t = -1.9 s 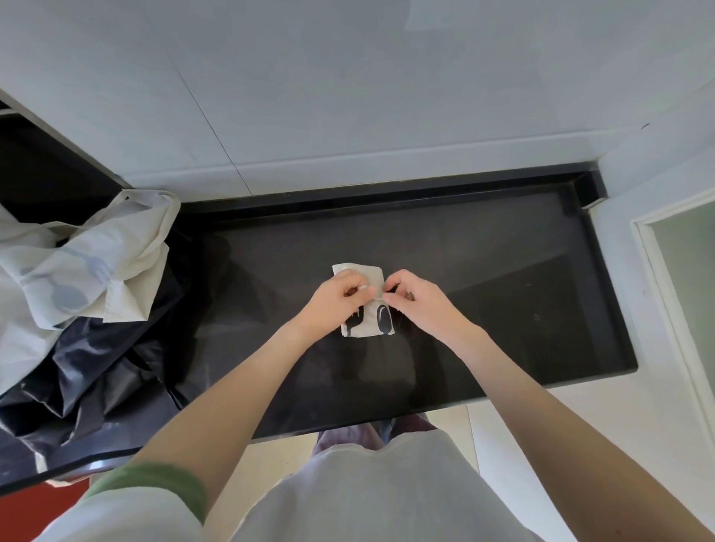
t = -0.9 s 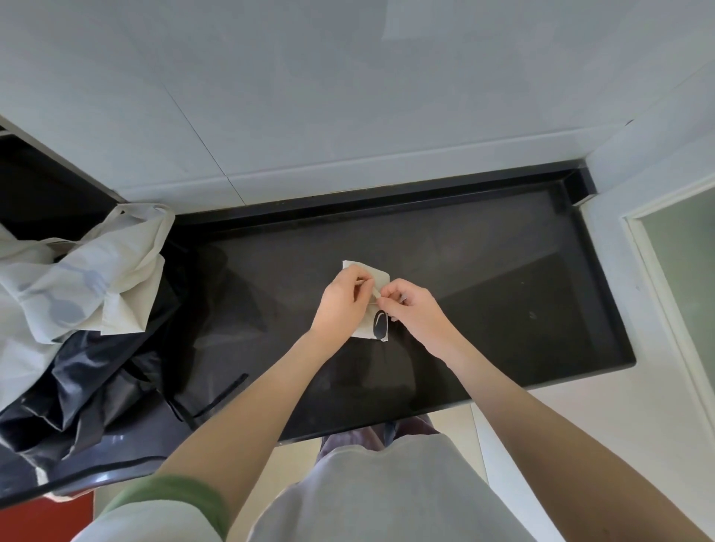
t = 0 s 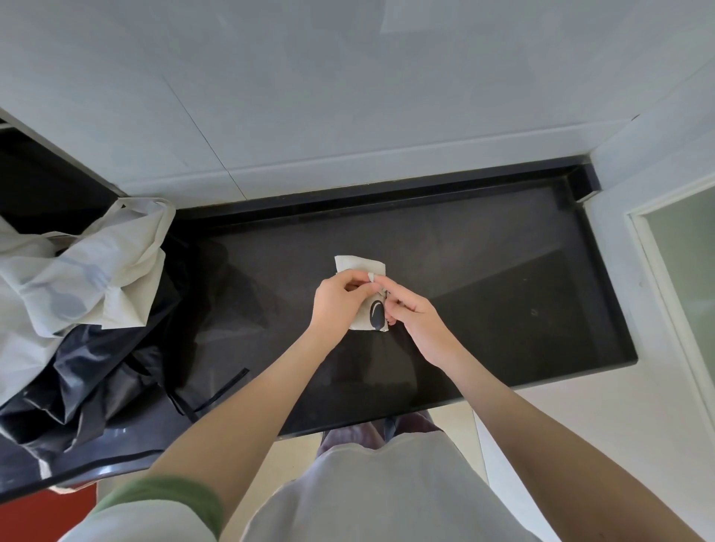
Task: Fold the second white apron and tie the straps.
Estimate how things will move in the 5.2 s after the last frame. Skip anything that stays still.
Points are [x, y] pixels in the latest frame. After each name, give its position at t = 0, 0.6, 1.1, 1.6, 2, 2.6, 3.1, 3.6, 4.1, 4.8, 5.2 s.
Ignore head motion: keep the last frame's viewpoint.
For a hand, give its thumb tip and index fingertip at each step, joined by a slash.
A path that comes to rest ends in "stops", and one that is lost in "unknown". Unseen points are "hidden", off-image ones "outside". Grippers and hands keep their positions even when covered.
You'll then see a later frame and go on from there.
folded white apron with black cutlery print: [364, 294] [370, 294] [375, 302] [382, 303] [385, 300] [384, 300] [381, 299] [382, 302] [380, 299] [374, 289] [378, 291]
left hand: [374, 281]/[376, 280] [376, 281]/[380, 286] [375, 292]/[381, 299] [388, 287]/[390, 294] [384, 283]/[396, 294] [390, 286]/[397, 303] [390, 293]/[401, 293] [388, 292]/[399, 298] [388, 293]/[391, 293] [359, 328]/[380, 303] [371, 323]/[378, 302]
right hand: [388, 300]/[373, 276] [396, 298]/[400, 315] [423, 298]/[417, 313] [404, 293]/[405, 307] [403, 303]/[393, 306] [403, 295]/[404, 292] [399, 298]/[396, 297] [400, 293]/[396, 303] [398, 297]/[394, 305] [394, 289]/[391, 300] [394, 292]/[390, 298]

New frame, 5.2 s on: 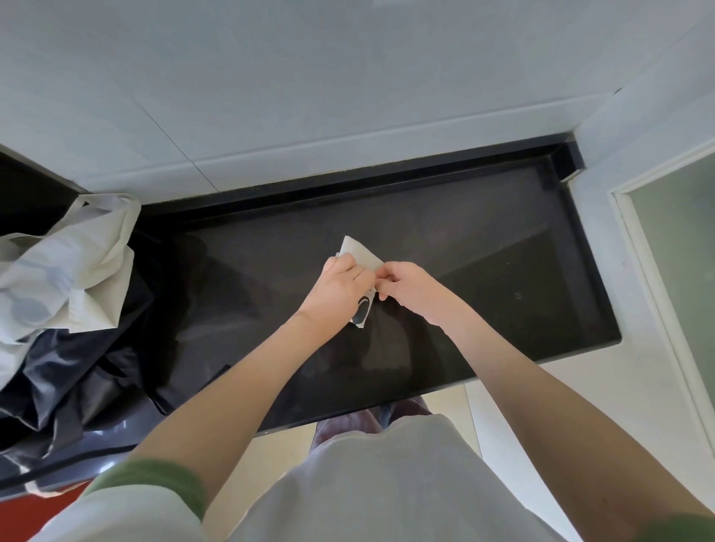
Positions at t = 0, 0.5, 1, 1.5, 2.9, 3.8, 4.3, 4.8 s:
left hand: [354, 313]/[359, 292] [360, 273]/[360, 273] [369, 279]/[368, 273] [352, 325]/[352, 309] [338, 308]/[348, 301] [365, 286]/[358, 289] [363, 285]/[357, 290] [368, 293]/[364, 285]

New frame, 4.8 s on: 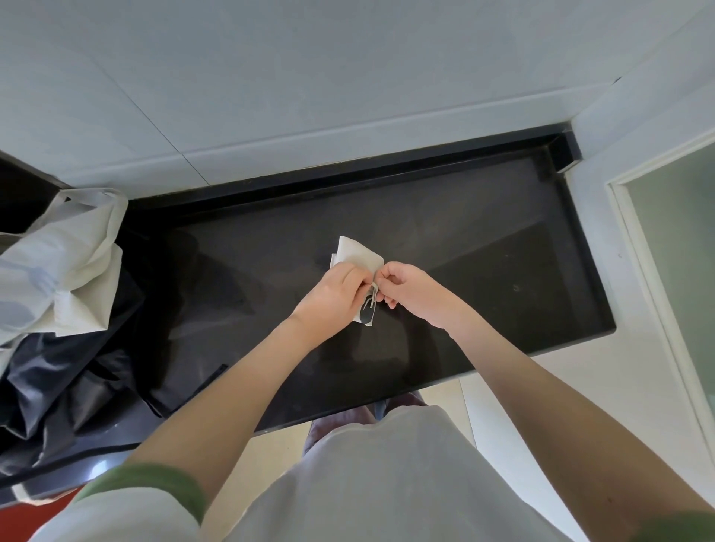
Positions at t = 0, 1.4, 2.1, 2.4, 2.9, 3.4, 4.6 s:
left hand: [367, 288]/[362, 280] [357, 300]/[360, 294] [337, 317]/[346, 311] [324, 311]/[338, 307] [365, 290]/[362, 281] [368, 289]/[370, 278] [355, 312]/[365, 307]
right hand: [378, 279]/[375, 288] [370, 289]/[367, 294] [373, 295]/[372, 295] [373, 293]/[372, 295] [374, 294]/[367, 294] [374, 292]/[369, 292] [371, 299]/[372, 304]

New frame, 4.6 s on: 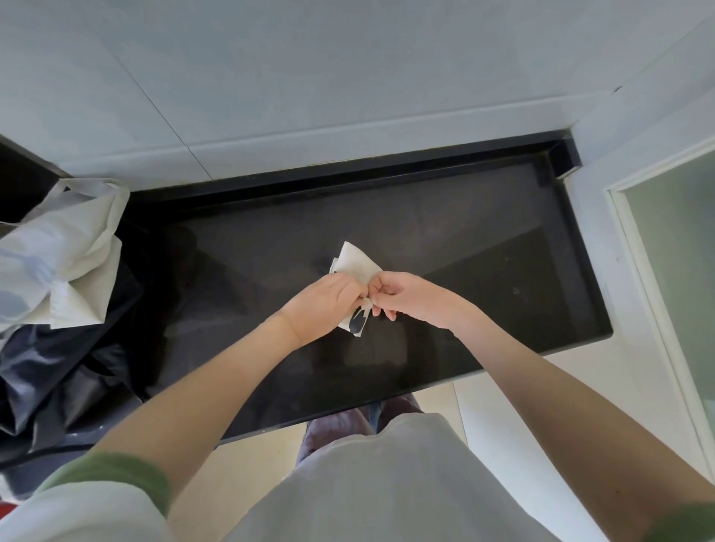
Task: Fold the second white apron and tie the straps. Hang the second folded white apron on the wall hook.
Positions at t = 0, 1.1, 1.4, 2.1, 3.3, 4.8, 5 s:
folded white apron with black cutlery print: [355, 287] [353, 288] [353, 288] [334, 291] [329, 142] hidden hidden
left hand: [356, 311]/[367, 306] [337, 304]/[348, 284] [368, 305]/[376, 279] [318, 297]/[326, 295] [318, 66]/[312, 106] unknown
right hand: [373, 298]/[374, 304] [368, 294]/[375, 301] [364, 286]/[367, 301] [407, 280]/[403, 287] [339, 120]/[342, 138] unknown

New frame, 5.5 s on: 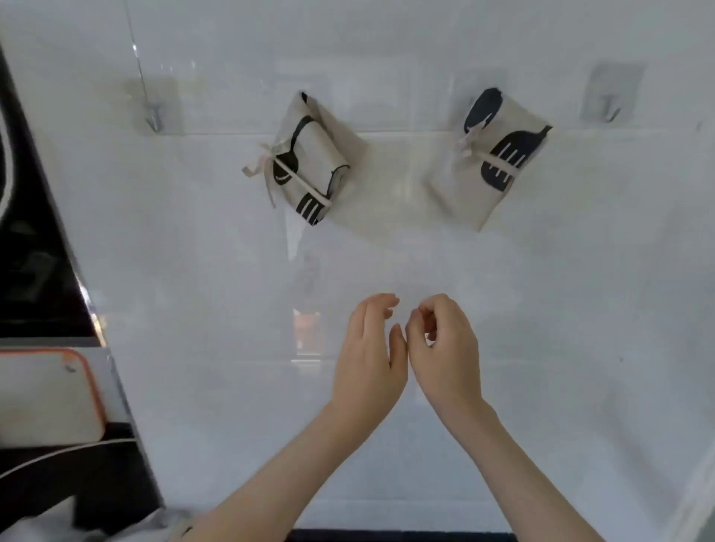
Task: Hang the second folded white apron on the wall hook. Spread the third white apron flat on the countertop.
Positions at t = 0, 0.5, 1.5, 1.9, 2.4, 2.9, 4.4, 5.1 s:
loose white apron with utensil print: [95, 527] outside outside hidden hidden hidden hidden hidden
left hand: [392, 322]/[397, 297] outside/[96, 537] outside outside outside outside outside outside
right hand: [416, 315]/[415, 321] outside/[112, 521] outside/[213, 533] outside outside outside outside outside

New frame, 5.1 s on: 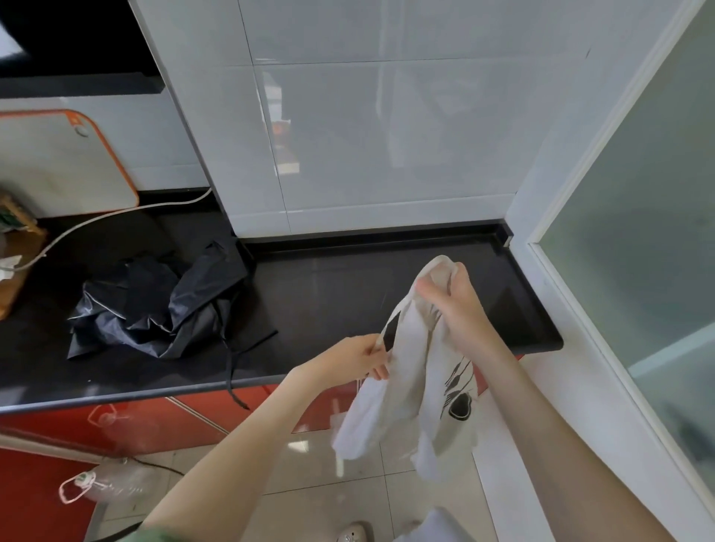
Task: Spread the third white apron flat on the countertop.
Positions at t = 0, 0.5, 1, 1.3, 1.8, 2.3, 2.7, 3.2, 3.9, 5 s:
loose white apron with utensil print: [413, 374] [443, 354] [426, 353] [390, 364] [392, 361] [380, 377] [387, 352] [385, 360] [336, 301] [345, 311]
left hand: [387, 355]/[383, 367] [426, 346]/[419, 356] [356, 314]/[355, 325] [318, 301]/[326, 289] [305, 302]/[295, 308] [276, 330]/[286, 313] [282, 305]/[289, 303] [283, 338]/[282, 321] [271, 232]/[273, 220] [380, 300]/[357, 260]
right hand: [420, 276]/[430, 271] [462, 288]/[465, 265] [510, 285]/[510, 300] [506, 291]/[510, 290] [526, 297]/[506, 301] [493, 338]/[488, 359] [497, 293]/[495, 314] [475, 297]/[476, 301] [398, 235]/[399, 227] [448, 307]/[445, 290]

